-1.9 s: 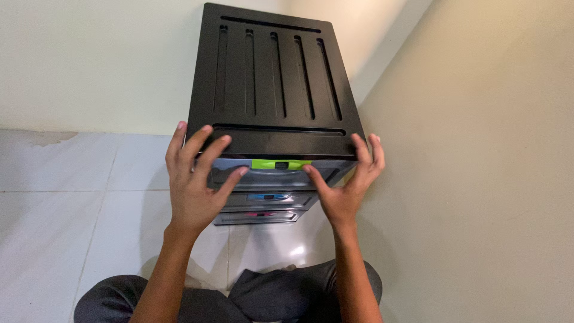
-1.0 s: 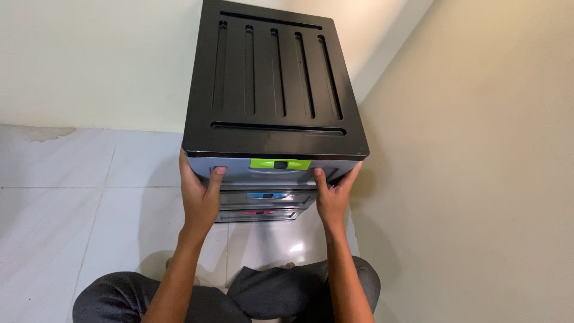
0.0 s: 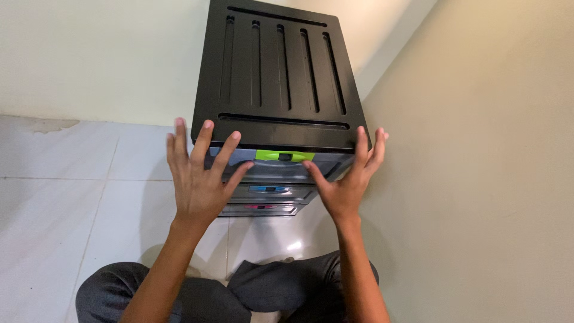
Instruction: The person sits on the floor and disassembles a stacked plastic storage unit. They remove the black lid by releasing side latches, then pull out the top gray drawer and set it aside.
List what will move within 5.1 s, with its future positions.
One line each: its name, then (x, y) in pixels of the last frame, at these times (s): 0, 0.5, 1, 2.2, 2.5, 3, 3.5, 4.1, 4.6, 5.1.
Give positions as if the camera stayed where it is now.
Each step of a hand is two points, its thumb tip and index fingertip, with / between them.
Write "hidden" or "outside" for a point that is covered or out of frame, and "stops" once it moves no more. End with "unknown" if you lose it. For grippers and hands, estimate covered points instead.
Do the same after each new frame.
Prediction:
black plastic drawer storage unit: (279, 98) (277, 99) (277, 112) (268, 131) (269, 134) (262, 132) (263, 128) (264, 125) (266, 122) (269, 121)
left hand: (250, 168)/(240, 139) (239, 163)/(235, 134) (225, 166)/(217, 133) (243, 193)/(221, 172) (229, 194)/(203, 167) (291, 239)/(239, 203) (266, 240)/(216, 190) (239, 227)/(195, 196) (232, 220)/(206, 195) (206, 204)/(191, 187)
right hand: (306, 164)/(360, 133) (314, 164)/(360, 135) (318, 187)/(351, 162) (328, 200)/(336, 180) (317, 211)/(322, 191) (319, 179)/(324, 169) (312, 181)/(310, 181) (327, 175)/(328, 176) (346, 166)/(346, 157) (332, 185)/(343, 175)

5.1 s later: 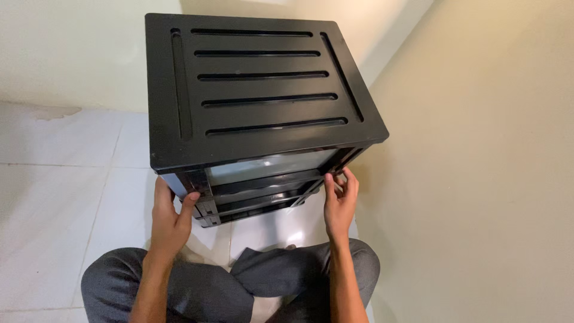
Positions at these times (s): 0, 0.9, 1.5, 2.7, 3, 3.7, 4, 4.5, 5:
black plastic drawer storage unit: (262, 109) (262, 109) (261, 107) (257, 107) (256, 105) (249, 108) (248, 108) (249, 108) (247, 115)
left hand: (196, 193)/(182, 175) (187, 185)/(161, 163) (198, 194)/(153, 169) (226, 170)/(210, 139) (223, 162)/(211, 132) (222, 162)/(208, 131) (298, 221)/(279, 178) (274, 237)/(255, 186) (254, 232)/(201, 177)
right hand: (328, 177)/(340, 167) (330, 185)/(338, 170) (352, 177)/(339, 170) (333, 171)/(336, 163) (331, 173)/(334, 166) (319, 179)/(313, 176) (328, 157)/(326, 158) (327, 172)/(321, 175) (335, 176)/(339, 170)

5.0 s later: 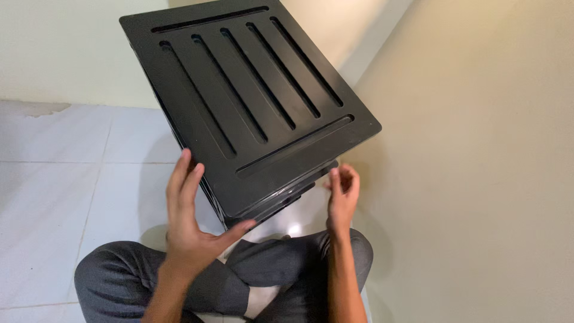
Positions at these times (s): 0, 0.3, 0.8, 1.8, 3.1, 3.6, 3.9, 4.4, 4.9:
black plastic drawer storage unit: (248, 106) (250, 107) (267, 106) (266, 114) (253, 113) (252, 113) (251, 111) stops
left hand: (253, 222)/(201, 165) (253, 209)/(200, 170) (221, 189)/(177, 138) (204, 180)/(181, 153) (186, 153)/(183, 129) (266, 236)/(226, 186) (255, 221)/(208, 179) (198, 194)/(149, 148) (213, 203)/(182, 177)
right hand: (336, 170)/(339, 164) (343, 163)/(336, 152) (337, 182)/(336, 175) (326, 205)/(325, 193) (306, 177)/(301, 175) (322, 157)/(319, 161) (319, 160)/(316, 167) (300, 175)/(301, 183) (326, 164)/(344, 147)

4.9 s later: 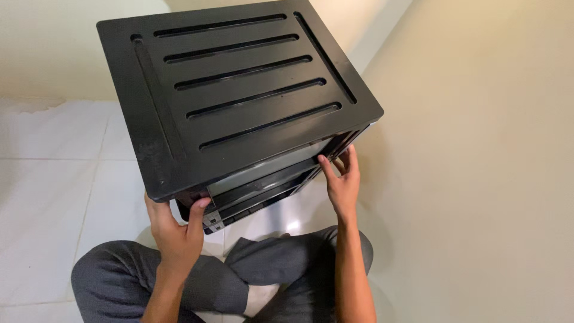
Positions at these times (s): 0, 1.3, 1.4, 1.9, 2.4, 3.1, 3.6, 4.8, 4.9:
black plastic drawer storage unit: (239, 106) (239, 103) (236, 102) (230, 96) stops
left hand: (207, 200)/(174, 176) (181, 183)/(133, 167) (205, 191)/(173, 175) (302, 183)/(297, 151) (299, 168)/(295, 145) (300, 179)/(284, 147) (302, 181)/(290, 149) (284, 151)/(287, 142) (285, 152)/(287, 143)
right hand: (321, 158)/(339, 140) (304, 196)/(331, 180) (317, 195)/(342, 176) (354, 172)/(359, 140) (352, 165)/(349, 134) (354, 172)/(346, 138) (351, 188)/(360, 148) (296, 182)/(335, 167) (296, 182)/(336, 167)

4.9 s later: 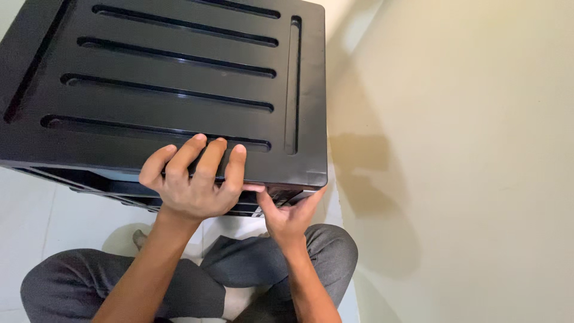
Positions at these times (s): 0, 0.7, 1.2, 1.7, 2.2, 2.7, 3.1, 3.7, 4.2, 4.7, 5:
black plastic drawer storage unit: (170, 95) (171, 97) (182, 98) (218, 88) (226, 75) (219, 61) (214, 76) (204, 71) (203, 59) (201, 60) (207, 61)
left hand: (238, 160)/(239, 149) (187, 182)/(129, 141) (93, 168)/outside (134, 194)/(83, 169) (121, 146)/(99, 126) (121, 169)/(100, 102) (132, 171)/(122, 122) (128, 145)/(122, 114) (124, 161)/(83, 143) (106, 164)/(116, 158) (103, 160)/(113, 161)
right hand: (262, 188)/(304, 168) (268, 185)/(335, 174) (202, 174)/(211, 159) (222, 173)/(232, 148) (211, 139)/(213, 112) (196, 147)/(206, 110) (153, 159)/(158, 123) (151, 158)/(170, 119) (143, 152)/(156, 115) (145, 148)/(152, 114) (146, 154)/(164, 118)

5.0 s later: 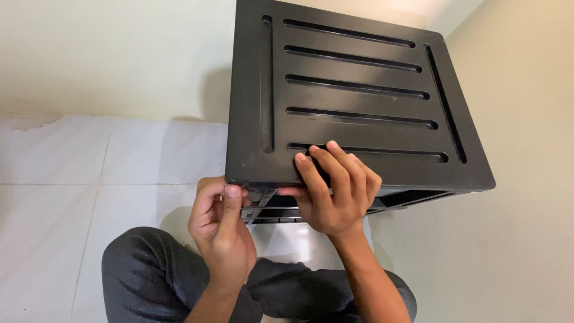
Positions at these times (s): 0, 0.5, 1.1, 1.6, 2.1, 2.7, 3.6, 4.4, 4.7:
left hand: (234, 188)/(240, 190) (264, 200)/(246, 184) (240, 184)/(237, 175) (263, 178)/(255, 143) (255, 183)/(255, 144) (256, 180)/(254, 144) (265, 190)/(255, 152) (274, 201)/(273, 159) (273, 204)/(269, 159)
right hand: (278, 188)/(300, 156) (280, 186)/(304, 153) (281, 187)/(301, 158) (282, 179)/(301, 151) (285, 186)/(305, 153) (284, 186)/(304, 151) (269, 201)/(304, 197) (253, 194)/(291, 190) (252, 197)/(291, 190)

